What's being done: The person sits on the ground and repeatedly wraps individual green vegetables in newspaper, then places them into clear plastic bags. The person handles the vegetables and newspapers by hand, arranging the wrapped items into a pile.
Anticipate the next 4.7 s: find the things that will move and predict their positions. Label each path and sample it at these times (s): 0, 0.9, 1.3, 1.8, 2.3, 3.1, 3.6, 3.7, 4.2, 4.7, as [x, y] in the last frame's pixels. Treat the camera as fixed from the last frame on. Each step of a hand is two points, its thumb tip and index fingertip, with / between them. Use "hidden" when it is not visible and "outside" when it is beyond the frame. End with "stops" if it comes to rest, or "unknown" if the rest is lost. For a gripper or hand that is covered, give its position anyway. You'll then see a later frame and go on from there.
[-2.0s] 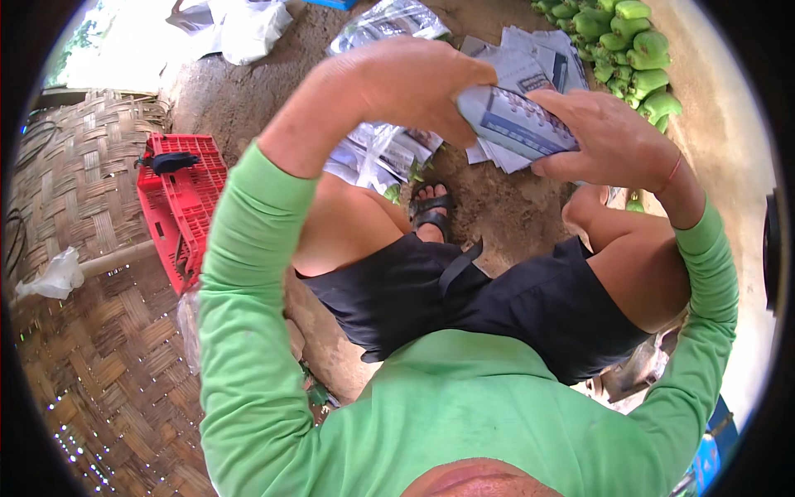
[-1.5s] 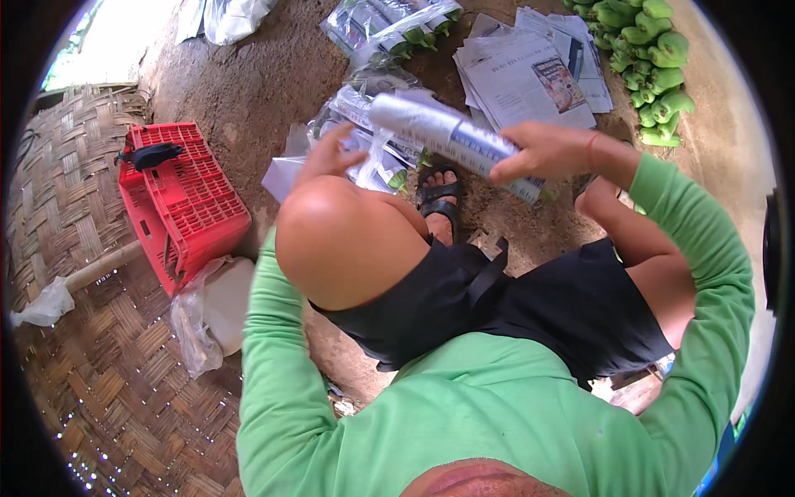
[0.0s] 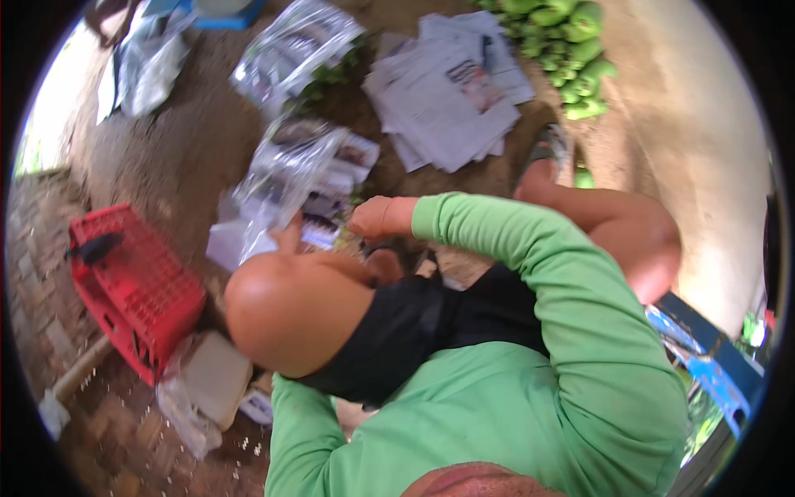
newspaper-wrapped gourd: [323, 231] [463, 267] hidden hidden hidden hidden hidden hidden hidden hidden
long curved green gourd: [584, 178] [584, 178] [584, 178] [595, 220] [700, 206] [553, 74] [462, 52] [450, 50] [451, 38] [463, 35]
newspaper sheet with photo of a woman in purple: [443, 99] [443, 99] [443, 99] [443, 99] [443, 99] [443, 99] [443, 99] [443, 99] [443, 99] [459, 110]
left hand: [297, 209]/[278, 215] [497, 97]/[474, 35] [399, 141]/[363, 61] [629, 189]/[616, 129] [573, 143]/[570, 113] [635, 129]/[600, 67] [571, 67]/[507, 3] [561, 49]/outside [543, 47]/[487, 3] [537, 54]/[491, 11]
right hand: [370, 241]/[366, 232] [646, 86]/[641, 87] [581, 185]/[583, 194] [561, 201]/[572, 203] [668, 169]/[659, 152] [665, 32]/outside [503, 107]/[510, 99] [500, 116]/[511, 108] [503, 110]/[509, 105] [506, 107]/[510, 103]

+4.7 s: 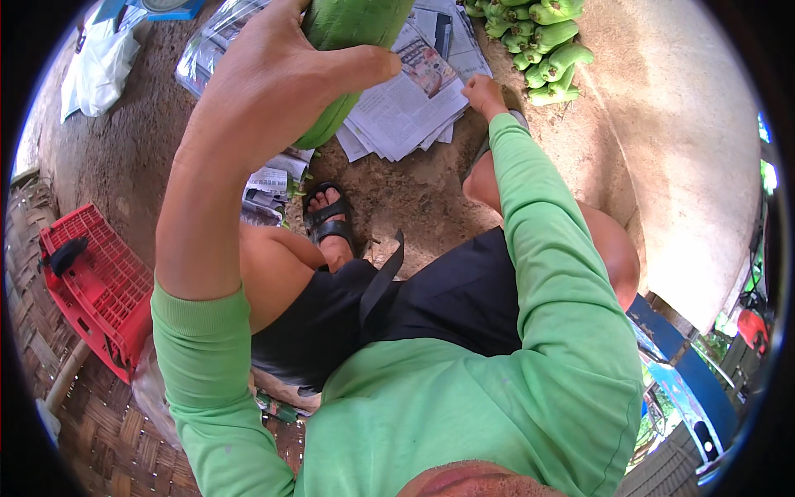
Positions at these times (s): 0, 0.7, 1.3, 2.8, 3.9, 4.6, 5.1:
long curved green gourd: [348, 37] [344, 47] [372, 41] [424, 114] [410, 77] hidden hidden
newspaper sheet with photo of a woman in purple: [404, 97] [399, 97] [406, 96] [406, 107] [407, 85] [415, 93] [581, 63]
left hand: [435, 54]/outside [399, 56]/[371, 16] [379, 94]/[352, 41] [412, 137]/[407, 116] [401, 102]/[394, 102] [436, 130]/[440, 60] [467, 15]/[461, 4]
right hand: [461, 90]/[466, 86] [461, 83]/[466, 81] [462, 83]/[461, 84] [469, 106]/[463, 104] [417, 98]/[408, 83] [453, 125]/[445, 100] outside

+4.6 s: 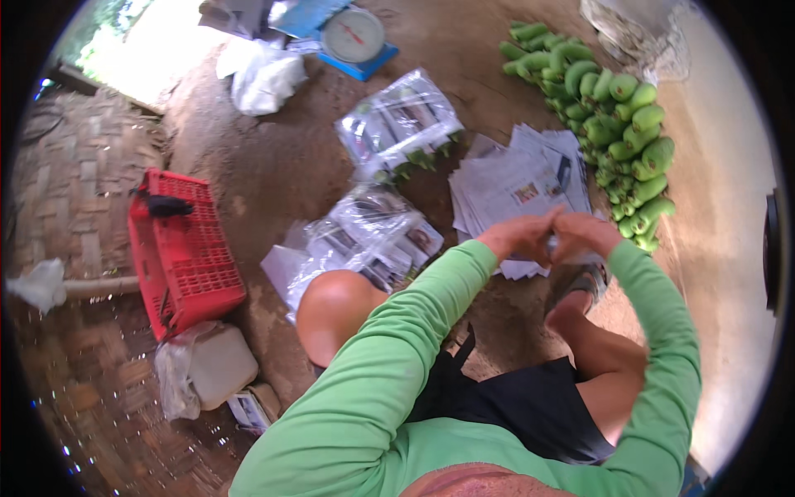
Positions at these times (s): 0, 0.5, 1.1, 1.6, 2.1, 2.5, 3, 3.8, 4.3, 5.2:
long curved green gourd: hidden hidden hidden hidden hidden [635, 174] [650, 182] [640, 213] [605, 188] [604, 230]
newspaper sheet with photo of a woman in purple: [550, 236] [599, 194] [611, 149] [623, 162] [627, 151] [635, 180] [642, 198] [631, 203] [603, 191] [614, 247]
left hand: [545, 264]/[563, 205] [605, 203]/[600, 182] [596, 206]/[582, 145] [628, 251]/[631, 175] [642, 261]/[626, 173] [652, 265]/[629, 157] [644, 303]/[653, 199] [577, 151]/[647, 200] [569, 148]/[590, 163] [647, 305]/[630, 216]
right hand: [558, 264]/[557, 240] [670, 160]/[678, 114] [677, 154]/[650, 157] [664, 146]/[637, 163] [686, 146]/[651, 134] [714, 127]/[671, 114] [663, 135]/[634, 125] [684, 134]/[624, 107] [675, 119]/[599, 98] [638, 188]/[648, 105]

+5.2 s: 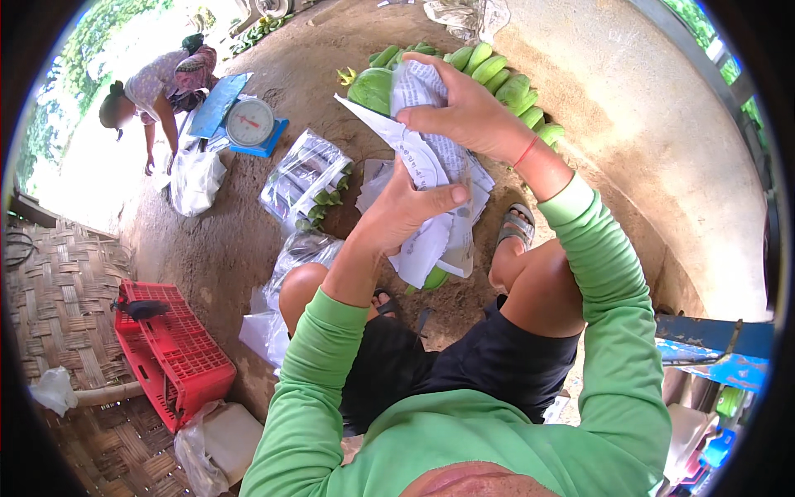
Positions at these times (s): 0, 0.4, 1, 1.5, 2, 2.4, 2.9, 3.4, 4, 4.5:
long curved green gourd: [407, 162] [417, 159] [407, 152] [411, 155] [427, 160] [482, 141] [496, 140] [443, 158] [412, 123] [418, 131]
newspaper sheet with photo of a woman in purple: [425, 168] [434, 177] [420, 160] [420, 160] [439, 180] [444, 164] [437, 156] [421, 168] [421, 156] [419, 135]
left hand: [463, 183]/[443, 143] [440, 163]/[444, 156] [360, 126]/[418, 105] [374, 125]/[418, 112] [416, 144]/[427, 130] [422, 152]/[434, 146] [407, 145]/[459, 138] [395, 147]/[455, 139] [370, 139]/[437, 140] [396, 126]/[403, 132]
right hand: [402, 119]/[406, 65] [410, 127]/[420, 62] [411, 129]/[436, 66] [419, 121]/[399, 91] [409, 130]/[411, 94] [474, 78]/[447, 70] [492, 54]/[445, 64] [442, 79]/[420, 62] [441, 95]/[421, 75] [431, 117]/[407, 113]

